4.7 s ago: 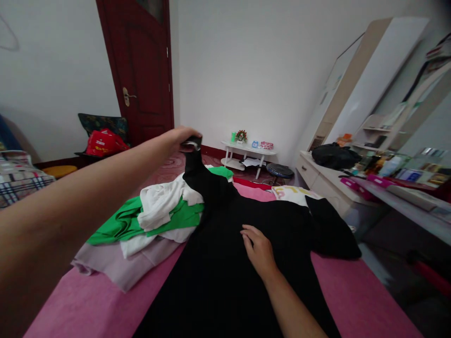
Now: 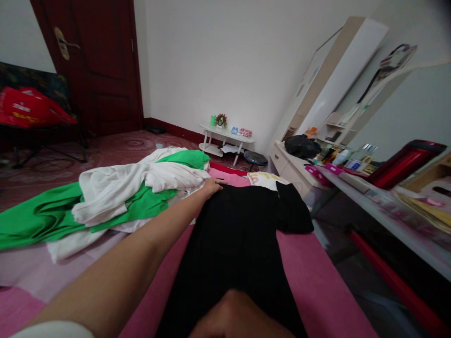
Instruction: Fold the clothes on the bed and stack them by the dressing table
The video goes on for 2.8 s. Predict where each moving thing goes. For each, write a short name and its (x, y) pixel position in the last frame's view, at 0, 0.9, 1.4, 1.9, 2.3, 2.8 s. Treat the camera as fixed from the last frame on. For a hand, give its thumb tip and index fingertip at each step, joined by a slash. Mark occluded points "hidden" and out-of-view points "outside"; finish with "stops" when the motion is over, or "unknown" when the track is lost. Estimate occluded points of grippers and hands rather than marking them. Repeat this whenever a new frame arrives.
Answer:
left hand: (226, 183)/(225, 183) (223, 192)/(224, 181) (235, 229)/(232, 210) (235, 230)/(233, 210) unknown

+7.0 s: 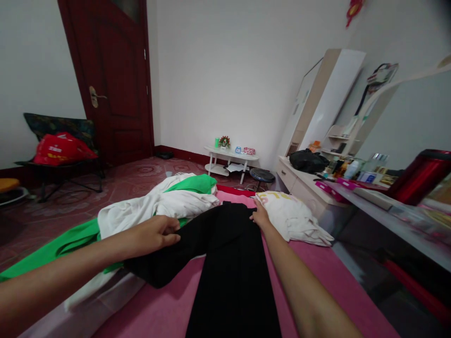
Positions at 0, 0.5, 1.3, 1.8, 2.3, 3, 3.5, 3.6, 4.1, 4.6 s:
black and cream sweatshirt: (234, 263) (233, 261) (230, 285) (230, 319) (235, 289) (233, 288) (231, 333) (231, 333) (236, 304) (248, 263)
left hand: (181, 240)/(174, 241) (183, 233)/(172, 234) (143, 253)/(150, 250) (124, 285)/(139, 278) outside (252, 289)/(251, 260) (239, 321)/(249, 287) (215, 336)/(238, 311) outside (221, 226)/(225, 244)

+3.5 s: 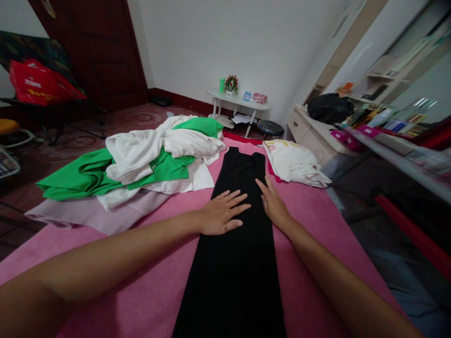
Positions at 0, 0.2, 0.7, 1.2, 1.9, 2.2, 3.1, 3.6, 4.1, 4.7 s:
black and cream sweatshirt: (236, 230) (236, 230) (242, 214) (256, 187) (250, 193) (244, 193) (244, 193) (244, 190) (272, 148) (254, 181)
left hand: (243, 225)/(252, 206) (224, 231)/(243, 219) (208, 282)/(229, 278) (232, 158)/(234, 174) (250, 177)/(254, 168) (249, 188)/(251, 174) (245, 166)/(243, 159) (238, 161)/(229, 149) (240, 158)/(251, 157) (237, 191)/(236, 177)
right hand: (264, 195)/(256, 179) (271, 221)/(257, 204) (263, 296)/(245, 262) (282, 184)/(279, 168) (259, 173)/(258, 158) (250, 180)/(245, 167) (256, 164)/(256, 162) (259, 166)/(268, 160) (300, 178)/(298, 170) (265, 181)/(275, 174)

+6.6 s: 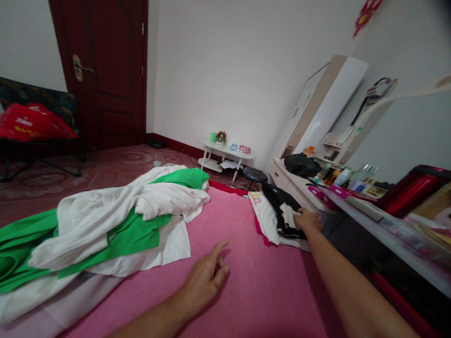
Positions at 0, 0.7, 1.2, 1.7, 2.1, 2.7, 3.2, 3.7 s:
black and cream sweatshirt: (283, 208) (283, 210) (293, 231) stops
white short-sleeved T-shirt: (113, 210) (113, 210) (113, 210) (113, 210) (126, 202) (232, 306) (222, 281) (261, 275)
left hand: (225, 269)/(229, 243) (224, 271)/(231, 249) (224, 276)/(233, 273) (141, 258)/(157, 229) (93, 216)/(104, 199) (236, 332)/(244, 321) (191, 248)/(200, 239) (195, 251)/(204, 242)
right hand: (295, 210)/(297, 207) (279, 206)/(287, 201) (248, 239)/(254, 228) (240, 249)/(247, 237) (241, 250)/(247, 238) (254, 246)/(248, 245) (204, 318)/(202, 302) (292, 251)/(289, 250)

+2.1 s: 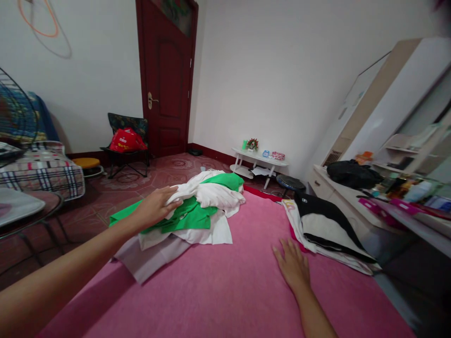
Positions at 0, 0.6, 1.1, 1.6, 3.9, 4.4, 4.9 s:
white short-sleeved T-shirt: (196, 193) (271, 283) (261, 266) (298, 274) (253, 292) (250, 288) (263, 278)
left hand: (182, 199)/(183, 190) (275, 298)/(281, 295) (233, 236)/(240, 231) (237, 240)/(243, 234) (194, 279)/(209, 256) (171, 278)/(188, 265) (220, 200)/(223, 192)
right hand: (276, 249)/(282, 241) (290, 245)/(283, 245) (247, 286)/(245, 276) (331, 257)/(328, 256) (290, 296)/(295, 272) (318, 279)/(324, 295) (363, 245)/(367, 239)

